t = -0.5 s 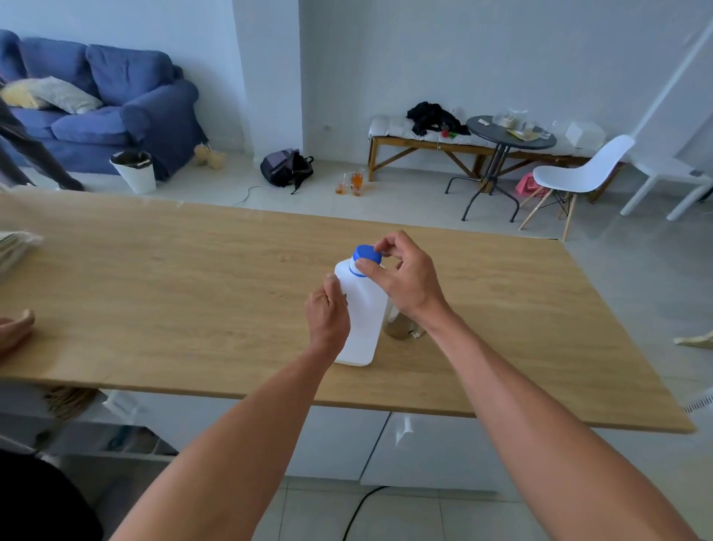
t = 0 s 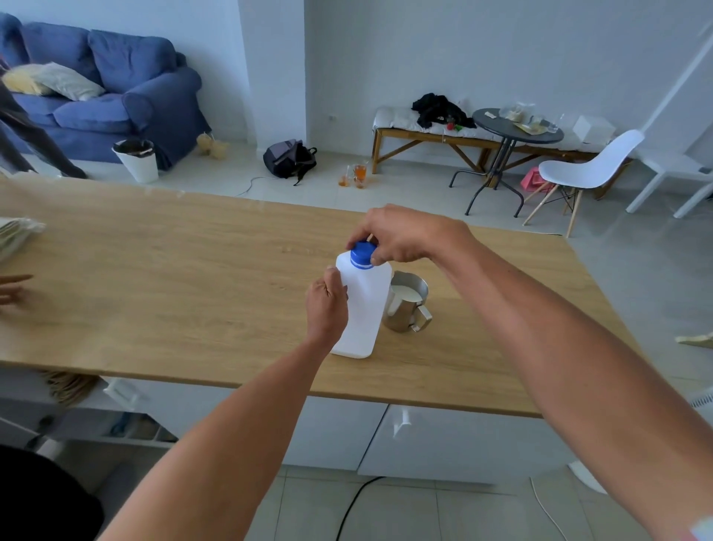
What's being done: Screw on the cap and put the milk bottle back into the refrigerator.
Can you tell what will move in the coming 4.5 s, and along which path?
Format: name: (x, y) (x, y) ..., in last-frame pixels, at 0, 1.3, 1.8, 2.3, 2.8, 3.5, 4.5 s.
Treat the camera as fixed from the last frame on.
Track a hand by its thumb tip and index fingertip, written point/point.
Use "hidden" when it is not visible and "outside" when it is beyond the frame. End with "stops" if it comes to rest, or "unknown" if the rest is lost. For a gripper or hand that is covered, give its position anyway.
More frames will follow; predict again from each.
white plastic milk bottle: (361, 307) (364, 309) (363, 307) (368, 303) (323, 313) outside hidden
blue bottle cap: (363, 253) (362, 252) (365, 254) (366, 245) (303, 253) outside hidden
left hand: (331, 273)/(334, 298) (325, 278)/(345, 299) (331, 280)/(331, 299) (336, 271)/(338, 298) (287, 288)/(299, 319) unknown
right hand: (379, 258)/(348, 248) (343, 249)/(384, 261) (409, 294)/(396, 312) (395, 305)/(366, 315) (341, 319)/(326, 330) outside unknown

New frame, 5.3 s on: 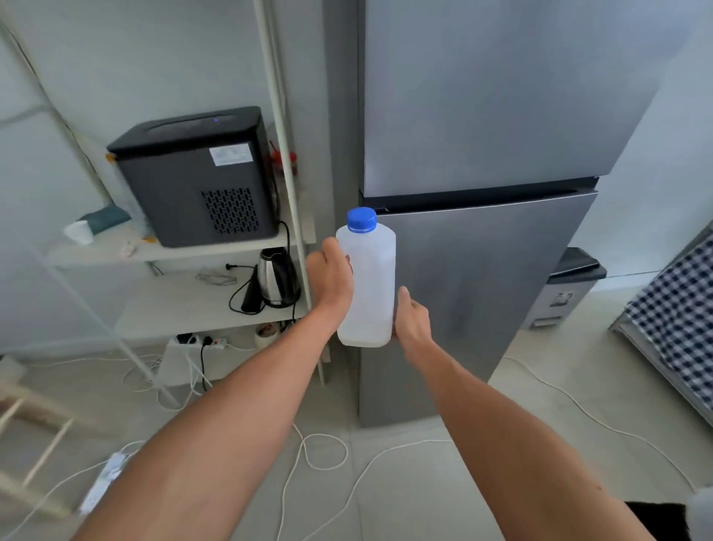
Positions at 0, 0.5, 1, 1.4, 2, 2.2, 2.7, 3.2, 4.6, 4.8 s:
white plastic milk bottle: (367, 283) (350, 282) (343, 294) (339, 311) (413, 365) (448, 376) (505, 385) (531, 407) hidden hidden
blue bottle cap: (361, 219) (347, 220) (340, 232) (346, 249) (433, 302) (459, 315) (472, 342) (518, 362) hidden hidden
gray lower refrigerator door: (462, 307) (460, 307) (465, 316) (462, 338) (521, 373) (547, 380) (552, 360) (557, 355) (473, 346) (459, 344)
left hand: (335, 251)/(336, 265) (322, 250)/(321, 268) (316, 258)/(317, 278) (317, 270)/(317, 290) (396, 309)/(403, 334) (425, 323)/(434, 339) (454, 364)/(475, 365) (500, 379)/(519, 393) (421, 279)/(429, 287) (405, 258)/(409, 268)
right hand: (401, 292)/(392, 317) (388, 190)/(382, 211) (389, 198)/(399, 219) (379, 236)/(423, 248) (561, 337)/(594, 338) (647, 368)/(673, 356) outside outside (532, 298)/(534, 276) (510, 281)/(506, 251)

